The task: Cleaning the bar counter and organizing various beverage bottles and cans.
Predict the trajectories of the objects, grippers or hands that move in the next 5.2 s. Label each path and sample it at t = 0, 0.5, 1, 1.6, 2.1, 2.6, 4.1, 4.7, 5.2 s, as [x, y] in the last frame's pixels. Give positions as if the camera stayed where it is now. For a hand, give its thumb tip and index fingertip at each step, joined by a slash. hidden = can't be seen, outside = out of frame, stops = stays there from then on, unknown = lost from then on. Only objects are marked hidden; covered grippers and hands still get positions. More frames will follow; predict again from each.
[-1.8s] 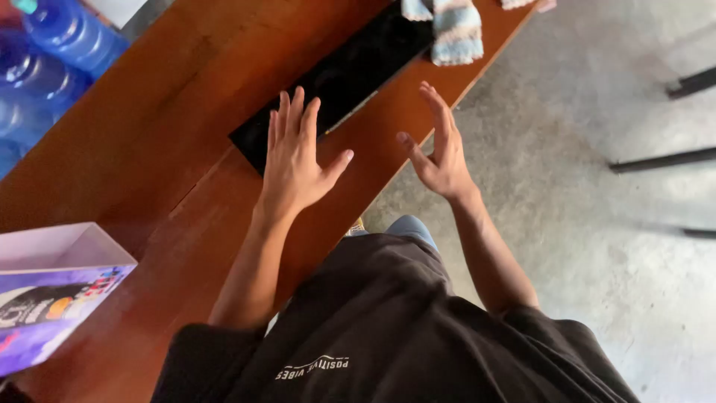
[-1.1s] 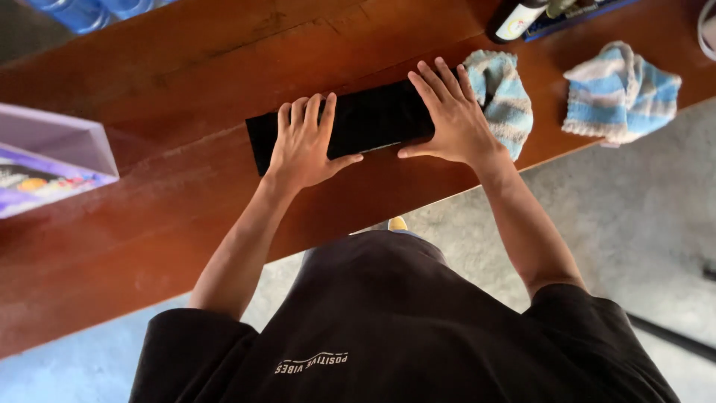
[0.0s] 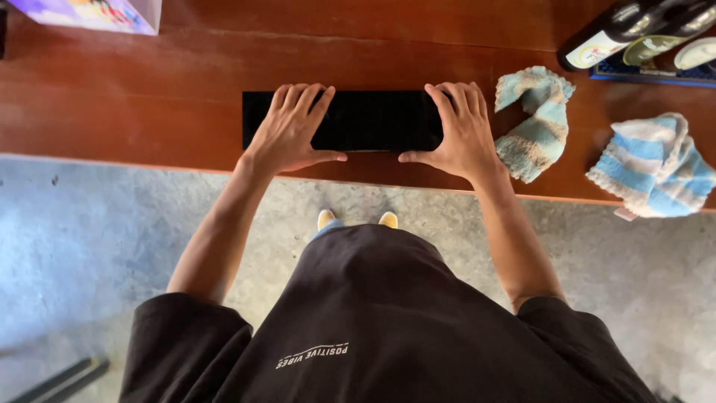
long black holder with round holes: [358, 120] [353, 115] [331, 119] [332, 117] [316, 119] [316, 122] [345, 163] [336, 166] [342, 160]
damp blue and white striped cloth: [537, 121] [555, 99] [415, 94] [399, 111] [332, 113] [395, 118] [371, 136] [411, 134] [398, 134]
left hand: [344, 159]/[333, 88] [317, 153]/[292, 85] [287, 156]/[252, 84] [285, 152]/[253, 86] [282, 157]/[244, 88] [282, 162]/[230, 93] [308, 232]/[253, 216] [280, 222]/[245, 194] [279, 202]/[250, 174]
right hand: [401, 157]/[426, 86] [520, 118]/[542, 89] [432, 121]/[421, 93] [402, 129]/[377, 107] [320, 137]/[308, 122] [389, 129]/[409, 130] [382, 152]/[371, 149] [415, 131]/[425, 130] [401, 127]/[406, 118]

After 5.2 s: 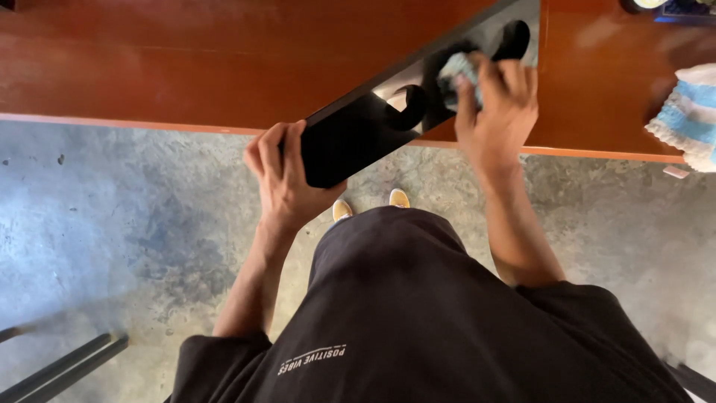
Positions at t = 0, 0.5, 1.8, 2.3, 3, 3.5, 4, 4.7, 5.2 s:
long black holder with round holes: [403, 106] [439, 92] [361, 70] [304, 51] [285, 51] [293, 23] [307, 17] [282, 17] [264, 35]
damp blue and white striped cloth: [461, 78] [405, 106] [571, 12] outside outside outside outside outside outside
left hand: [330, 157]/[306, 122] [369, 165]/[323, 103] [288, 122]/[272, 52] [222, 93]/[210, 14] [216, 111]/[194, 18] [454, 14]/outside [353, 85]/[343, 3] [361, 98]/[366, 16] [279, 108]/[259, 14]
right hand: [465, 70]/[471, 60] [364, 148]/[358, 126] outside outside outside outside outside outside outside

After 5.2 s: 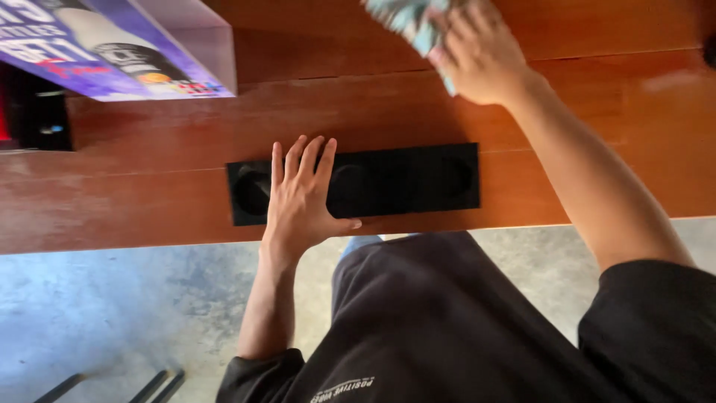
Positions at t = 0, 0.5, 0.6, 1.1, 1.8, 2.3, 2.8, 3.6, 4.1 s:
long black holder with round holes: [354, 184] [353, 197] [350, 204] [327, 204] [313, 291] [172, 320] [120, 328] [266, 269] [325, 257]
damp blue and white striped cloth: [416, 22] [410, 53] [527, 69] [321, 108] [377, 148] [205, 173] [4, 204] [580, 122] [486, 84]
left hand: [357, 224]/[331, 140] [338, 224]/[315, 165] [335, 232]/[298, 169] [313, 255]/[254, 206] [334, 331]/[264, 322] [225, 355]/[155, 354] [173, 372]/[105, 363] [280, 319]/[218, 291] [335, 313]/[276, 284]
right hand: [429, 52]/[432, 24] [434, 69]/[430, 50] [539, 65]/[544, 85] [377, 182]/[369, 173] [372, 212]/[363, 186] [246, 218]/[211, 197] [43, 238]/[16, 212] [561, 157]/[576, 132] [470, 97]/[463, 87]

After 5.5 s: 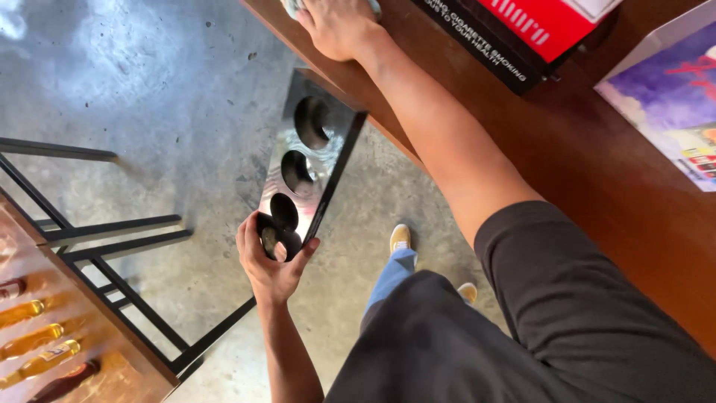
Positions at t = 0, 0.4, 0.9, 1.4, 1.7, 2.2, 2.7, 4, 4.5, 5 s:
long black holder with round holes: [300, 174] [300, 164] [259, 166] [393, 187] [511, 252] outside outside outside outside outside
damp blue and white striped cloth: [300, 7] [313, 23] outside [511, 131] outside outside outside outside outside outside
left hand: [319, 241]/[264, 213] [309, 226]/[262, 195] [283, 228]/[234, 207] [378, 254]/[341, 195] [466, 301]/[455, 228] outside/[701, 351] outside outside outside outside
right hand: [307, 15]/[310, 5] [331, 74]/[311, 30] outside [498, 186]/[509, 150] [701, 328]/outside outside outside outside outside outside

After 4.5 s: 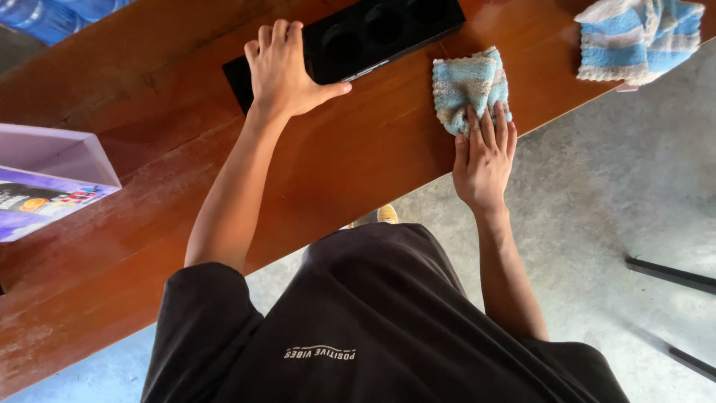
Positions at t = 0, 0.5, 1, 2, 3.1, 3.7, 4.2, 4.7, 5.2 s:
damp blue and white striped cloth: [470, 90] [469, 89] [469, 71] [459, 80] [460, 108] [500, 70] [503, 64] [500, 65] [508, 76]
left hand: [345, 85]/[297, 33] [349, 82]/[300, 34] [350, 81]/[300, 29] [351, 80]/[299, 26] [470, 178]/[465, 118] [533, 140]/[521, 65] [561, 129]/[527, 55] [602, 113]/[540, 54] [589, 110]/[532, 92]
right hand: [460, 134]/[469, 107] [458, 133]/[468, 108] [457, 112]/[467, 84] [450, 124]/[456, 109] [444, 155]/[447, 126] [507, 114]/[507, 92] [511, 107]/[507, 79] [518, 116]/[503, 78] [540, 104]/[512, 80]

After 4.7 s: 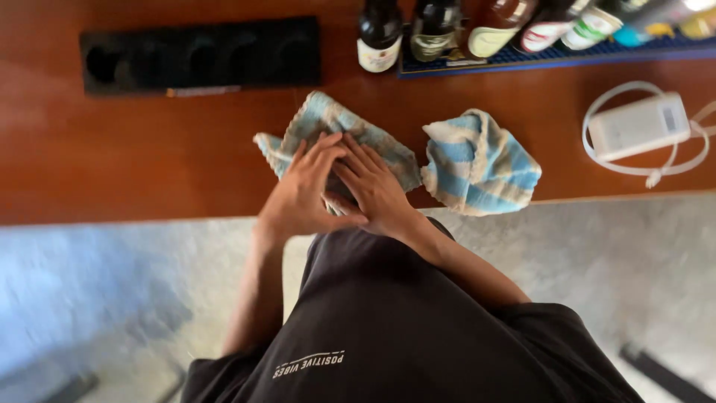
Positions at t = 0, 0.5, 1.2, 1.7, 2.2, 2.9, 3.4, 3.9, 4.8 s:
damp blue and white striped cloth: [333, 143] [333, 157] [333, 165] [333, 165] hidden hidden hidden hidden hidden
left hand: [371, 232]/[346, 153] [353, 225]/[308, 185] [237, 291]/[204, 248] [95, 365]/[68, 362] outside outside outside outside outside
right hand: [328, 198]/[326, 157] [328, 198]/[318, 164] [229, 243]/[180, 220] [118, 325]/[86, 321] [18, 369]/[15, 363] outside outside outside outside

